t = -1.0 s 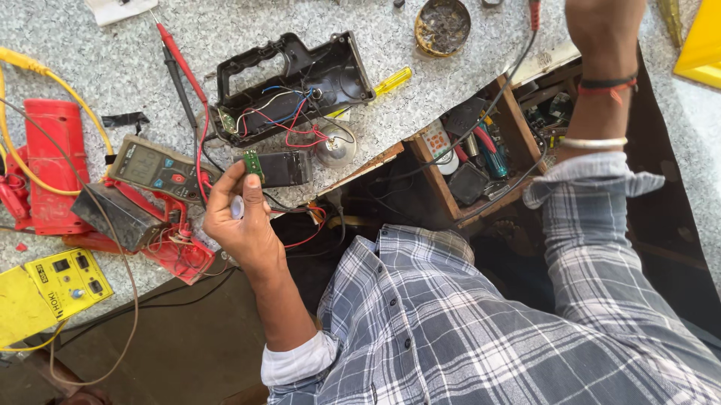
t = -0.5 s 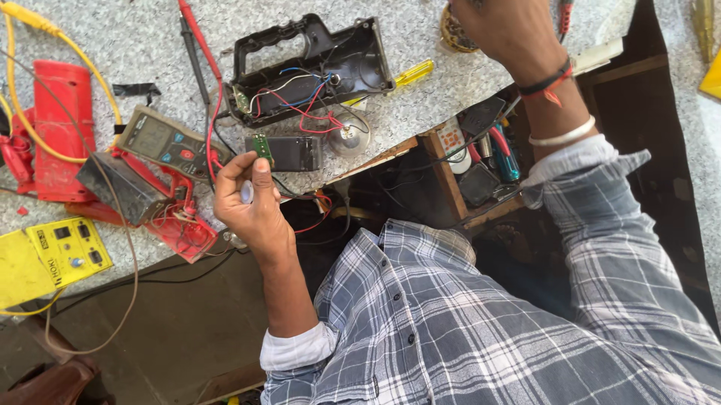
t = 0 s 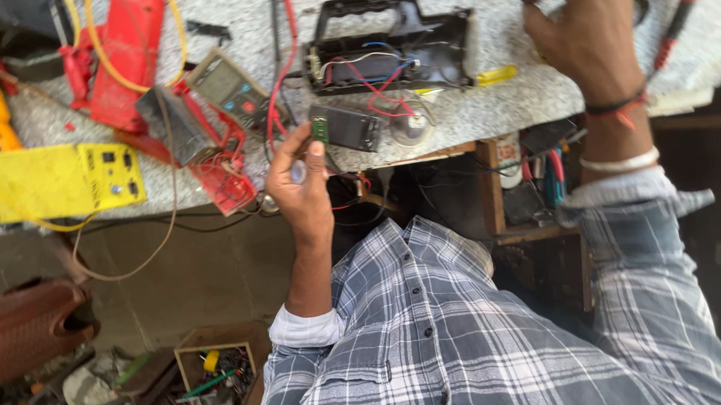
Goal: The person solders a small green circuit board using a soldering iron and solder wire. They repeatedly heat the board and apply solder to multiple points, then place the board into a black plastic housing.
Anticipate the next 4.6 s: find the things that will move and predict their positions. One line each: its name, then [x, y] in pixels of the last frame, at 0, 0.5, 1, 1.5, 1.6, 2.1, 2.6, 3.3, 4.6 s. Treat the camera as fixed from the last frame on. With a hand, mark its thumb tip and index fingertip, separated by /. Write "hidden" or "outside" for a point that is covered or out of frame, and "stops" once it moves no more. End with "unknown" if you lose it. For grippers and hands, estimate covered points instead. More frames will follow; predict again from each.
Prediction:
small green circuit board: [320, 129] [337, 144] [376, 148] [359, 147] [355, 142] [320, 105] [315, 126] [293, 131] [283, 115]
small white solder wire spool: [297, 172] [314, 184] [349, 185] [333, 185] [327, 182] hidden hidden hidden hidden
red and black soldering iron: [677, 25] [677, 25] [677, 25] [677, 25] [677, 25] [677, 25] [677, 25] hidden outside
left hand: [320, 146]/[309, 129] [336, 157]/[329, 146] [370, 160]/[364, 146] [353, 158]/[346, 147] [349, 153]/[341, 142] [319, 119]/[292, 104] [317, 138]/[284, 125] [298, 142]/[265, 130] [284, 121]/[260, 117]
right hand: [535, 18]/[532, 10] [554, 38]/[546, 29] [554, 27]/[556, 15] [552, 33]/[548, 20] [546, 35]/[543, 23] [538, 47]/[532, 35] [501, 76]/outside [507, 128]/outside outside

